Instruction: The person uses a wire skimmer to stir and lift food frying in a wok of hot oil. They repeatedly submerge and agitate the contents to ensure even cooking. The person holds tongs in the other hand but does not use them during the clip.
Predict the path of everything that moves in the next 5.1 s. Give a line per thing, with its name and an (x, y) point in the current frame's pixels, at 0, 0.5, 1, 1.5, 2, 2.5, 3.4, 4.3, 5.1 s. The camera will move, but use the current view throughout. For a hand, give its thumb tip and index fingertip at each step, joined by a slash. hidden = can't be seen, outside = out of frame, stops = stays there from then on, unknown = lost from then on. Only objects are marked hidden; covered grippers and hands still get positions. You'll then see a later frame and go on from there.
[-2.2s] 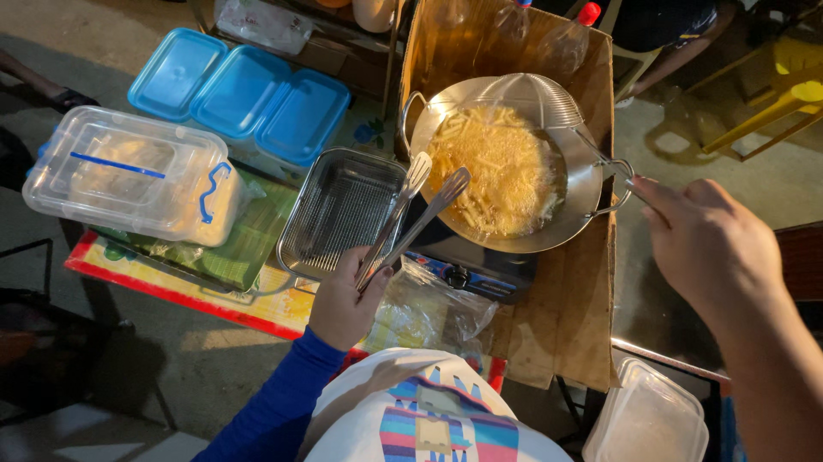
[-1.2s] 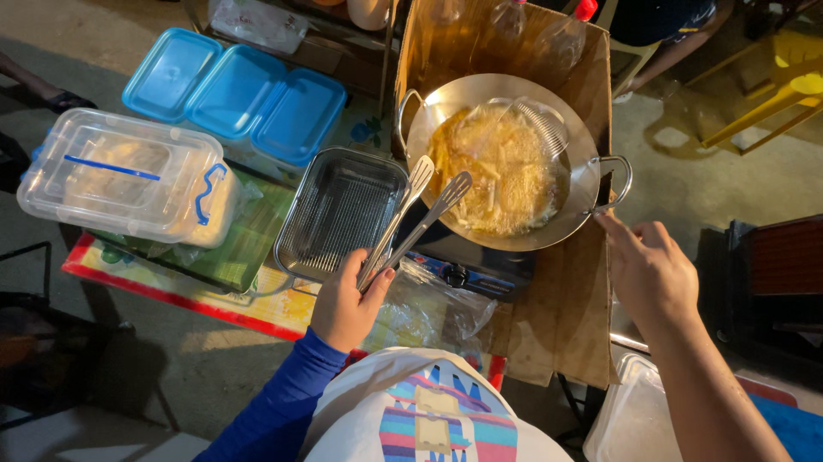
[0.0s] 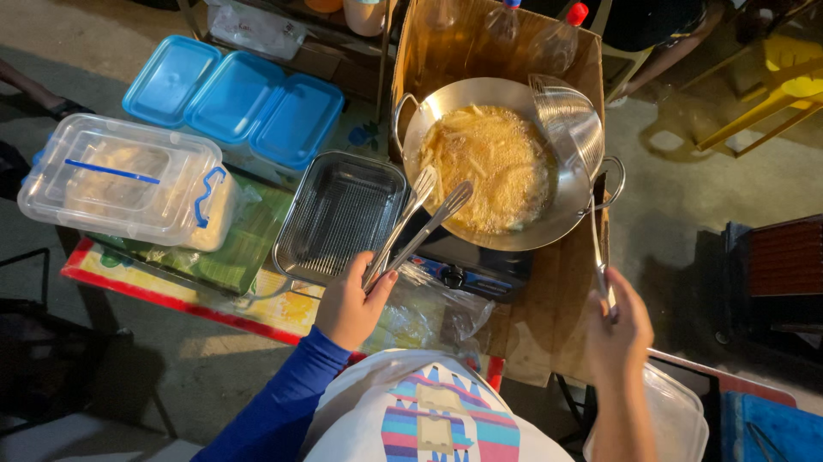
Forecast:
wire skimmer: (568, 128) (554, 177) (559, 183) (557, 185) (551, 184) (551, 186) (544, 189) (540, 195) (541, 196)
left hand: (393, 276)/(375, 258) (402, 276)/(392, 264) stops
right hand: (593, 293)/(608, 273) (539, 322)/(546, 313) (522, 316)/(526, 311) (527, 313)/(529, 312) (523, 314)/(523, 314) (522, 316)/(522, 315) (522, 318)/(521, 317) (521, 324)/(519, 322) (522, 325)/(520, 324)

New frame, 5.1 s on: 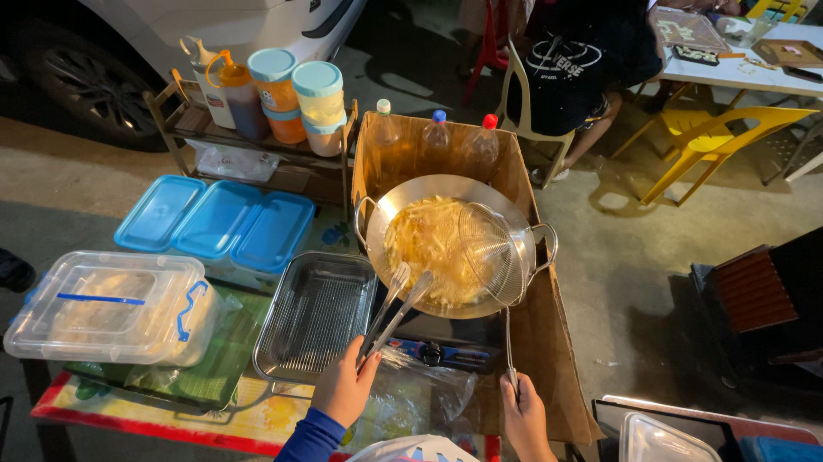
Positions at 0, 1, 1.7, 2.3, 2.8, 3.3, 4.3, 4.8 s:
wire skimmer: (495, 254) (495, 252) (508, 245) (483, 194) (460, 188) (461, 184) (489, 244) (487, 241)
metal tongs: (391, 313) (391, 312) (391, 310) (389, 306) (388, 307) (386, 309) (363, 310) (328, 324)
left hand: (378, 354)/(360, 337) (378, 354)/(361, 337) (377, 351)/(362, 334) (373, 353)/(360, 334) (370, 354)/(359, 334) (369, 353)/(358, 337) (344, 356)/(328, 337) (304, 369)/(296, 351)
right hand: (504, 382)/(502, 382) (508, 382)/(506, 378) (512, 375)/(510, 369) (554, 288)/(554, 265) (533, 266)/(531, 245) (544, 259)/(538, 239) (539, 333)/(554, 326) (559, 327)/(567, 324)

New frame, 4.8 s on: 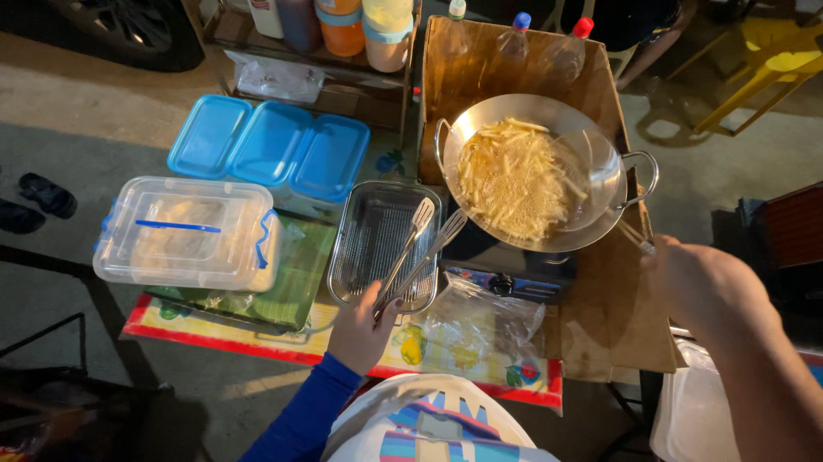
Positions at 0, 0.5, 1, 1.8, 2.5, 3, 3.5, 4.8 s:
wire skimmer: (581, 177) (570, 141) (541, 137) (577, 169) (555, 129) (565, 132) (582, 135) (596, 147)
metal tongs: (417, 259) (411, 267) (415, 267) (448, 266) (450, 270) (448, 263) (457, 253) (465, 249)
batch of french fries: (514, 180) (513, 186) (524, 184) (524, 180) (530, 187) (520, 178) (519, 180) (527, 179)
left hand: (398, 302)/(385, 285) (391, 310)/(382, 294) (398, 317)/(381, 295) (436, 315)/(414, 293) (443, 320)/(414, 303) (441, 312)/(414, 294) (444, 294)/(425, 278) (451, 287)/(435, 272)
right hand: (661, 267)/(669, 263) (671, 231)/(656, 200) (642, 218)/(621, 194) (694, 251)/(673, 223) (645, 208)/(629, 189) (656, 211)/(641, 188) (661, 234)/(660, 208) (670, 256)/(674, 229)

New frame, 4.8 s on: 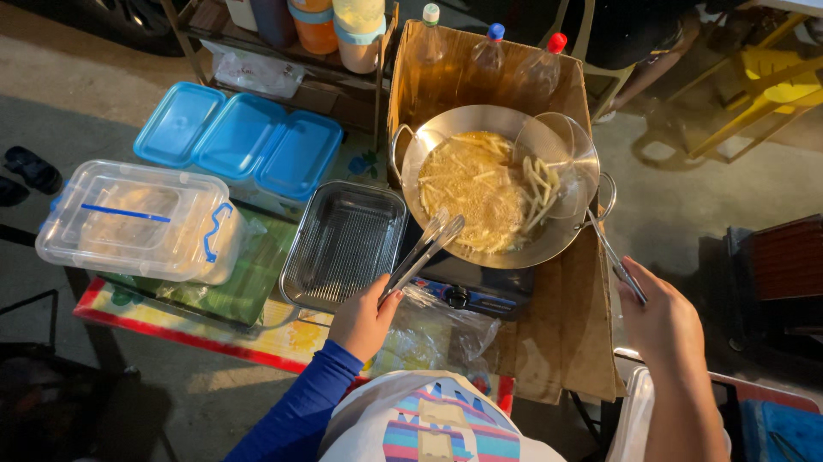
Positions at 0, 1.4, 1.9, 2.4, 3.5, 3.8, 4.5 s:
wire skimmer: (558, 164) (557, 156) (563, 192) (554, 203) stops
right hand: (621, 284)/(628, 256) (599, 310)/(613, 288) (555, 338)/(563, 332) (529, 334)/(536, 323) (525, 330)/(522, 325) stops

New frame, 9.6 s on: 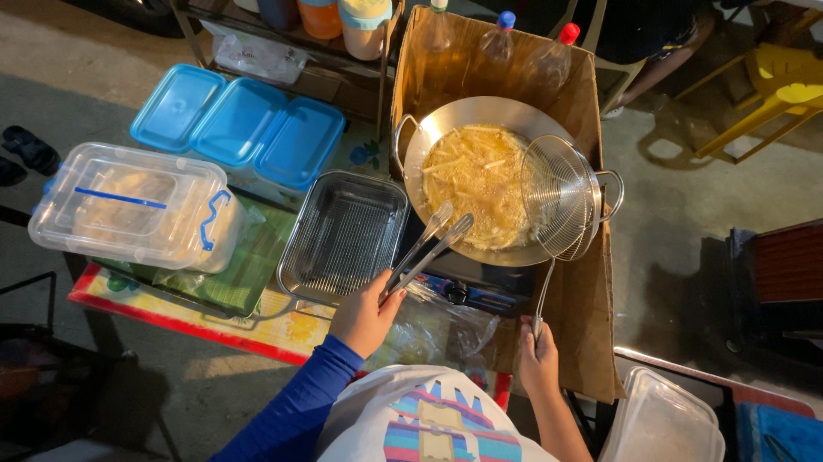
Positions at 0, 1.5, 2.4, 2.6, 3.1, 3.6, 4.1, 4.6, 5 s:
wire skimmer: (561, 198) (561, 198) (526, 194) (517, 211) (495, 191) (476, 164) (518, 135) (488, 163) (546, 134)
right hand: (525, 329)/(521, 322) (525, 328)/(521, 322) (689, 309)/(679, 278) (697, 295)/(682, 266) (633, 277)/(629, 252) (573, 265)/(572, 239) (599, 229)/(598, 203) (583, 253)/(577, 228) (621, 246)/(625, 218)

